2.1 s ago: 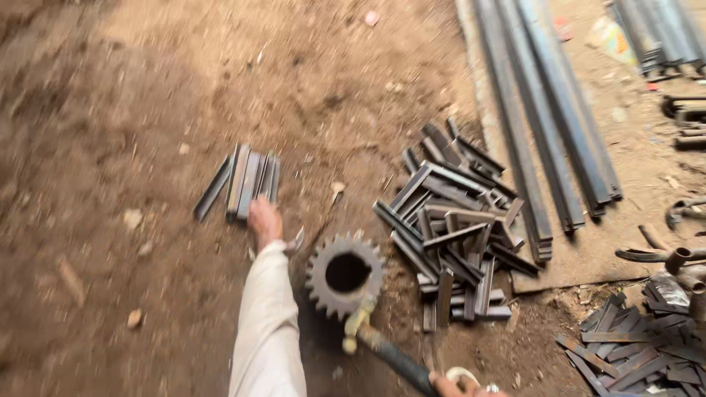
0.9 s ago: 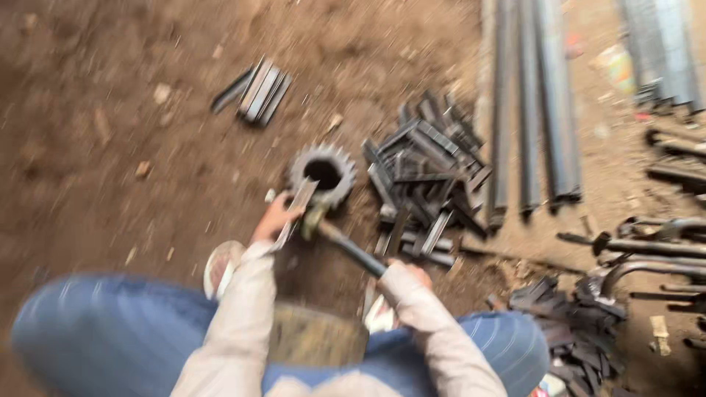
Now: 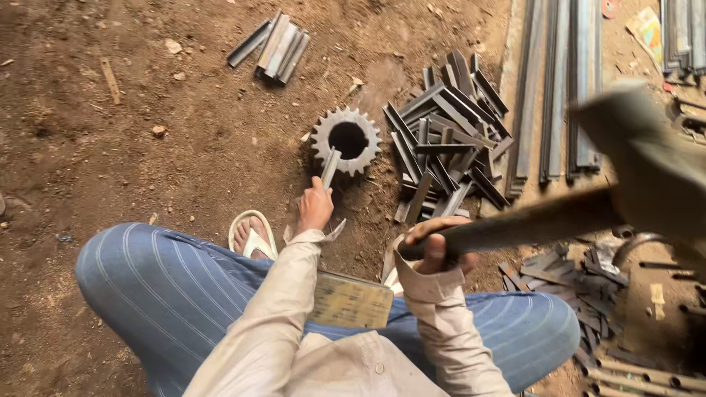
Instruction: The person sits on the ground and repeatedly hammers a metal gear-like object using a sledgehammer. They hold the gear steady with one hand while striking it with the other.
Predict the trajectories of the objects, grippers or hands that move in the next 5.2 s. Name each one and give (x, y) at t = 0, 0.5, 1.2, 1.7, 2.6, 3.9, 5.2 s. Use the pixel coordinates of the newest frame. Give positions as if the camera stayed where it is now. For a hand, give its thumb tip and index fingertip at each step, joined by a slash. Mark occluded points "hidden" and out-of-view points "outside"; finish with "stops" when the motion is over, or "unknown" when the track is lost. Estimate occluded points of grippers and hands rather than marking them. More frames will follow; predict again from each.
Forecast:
ball-peen hammer with dark handle: (552, 215) (359, 174) (428, 174) (424, 146) (498, 99) (383, 182) (360, 187)
left hand: (331, 188)/(318, 186) (331, 194)/(319, 193) (333, 194)/(323, 197) (335, 193)/(327, 199) (334, 192)/(325, 198) (344, 183)/(329, 190) (338, 193)/(326, 197)
right hand: (428, 236)/(429, 230) (358, 226)/(364, 224) (370, 213)/(389, 208) (397, 224)/(412, 209) (402, 192)/(413, 187) (381, 238)/(389, 238) (364, 235)/(378, 231)

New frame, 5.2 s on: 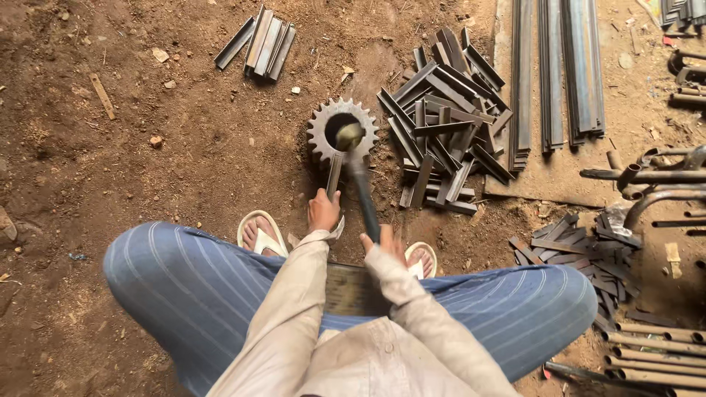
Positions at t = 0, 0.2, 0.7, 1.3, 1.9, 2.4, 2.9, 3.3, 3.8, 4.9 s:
ball-peen hammer with dark handle: (360, 182) (378, 164) (437, 162) (475, 92) (394, 136) (365, 184) (378, 183) (383, 177) (384, 176) (389, 182)
short steel angle piece: (333, 179) (334, 178) (332, 177) (330, 179) (334, 180) (336, 180) (333, 159) (342, 136) (339, 135) (350, 129)
left hand: (339, 191)/(327, 196) (340, 191)/(327, 196) (337, 187)/(322, 195) (336, 189)/(323, 197) (338, 192)/(318, 193) (337, 193)/(320, 193) (334, 169)/(329, 163) (330, 154)/(334, 149) (339, 154)/(321, 154) (347, 138)/(348, 141)
right hand: (367, 230)/(381, 225) (378, 229)/(388, 222) (390, 224)/(396, 225) (431, 187)/(415, 192) (397, 218)/(403, 217) (375, 236)/(385, 239) (382, 234)/(389, 241) (381, 232)/(388, 242) (381, 232)/(387, 242) (376, 233)/(387, 233)

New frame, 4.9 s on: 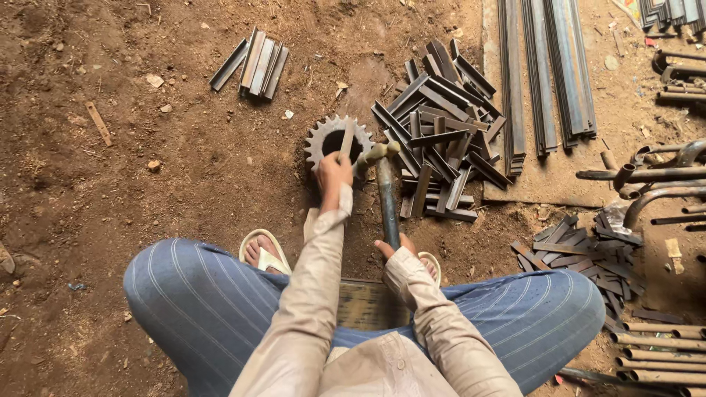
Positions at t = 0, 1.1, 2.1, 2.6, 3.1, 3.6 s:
ball-peen hammer with dark handle: (386, 193) (368, 184) (384, 166) (382, 169) (381, 169) (378, 183)
short steel angle piece: (345, 146) (346, 142) (341, 147) (344, 135) (344, 133) (395, 84)
left hand: (344, 154)/(344, 156) (347, 174)/(341, 163) (335, 174)/(332, 166) (343, 132)/(347, 135) (344, 130)/(348, 134) (387, 141)/(382, 122)
right hand: (377, 244)/(388, 243) (381, 222)/(385, 224) (380, 211)/(390, 213) (380, 211)/(382, 214) (379, 212)/(382, 219) (374, 216)/(382, 219)

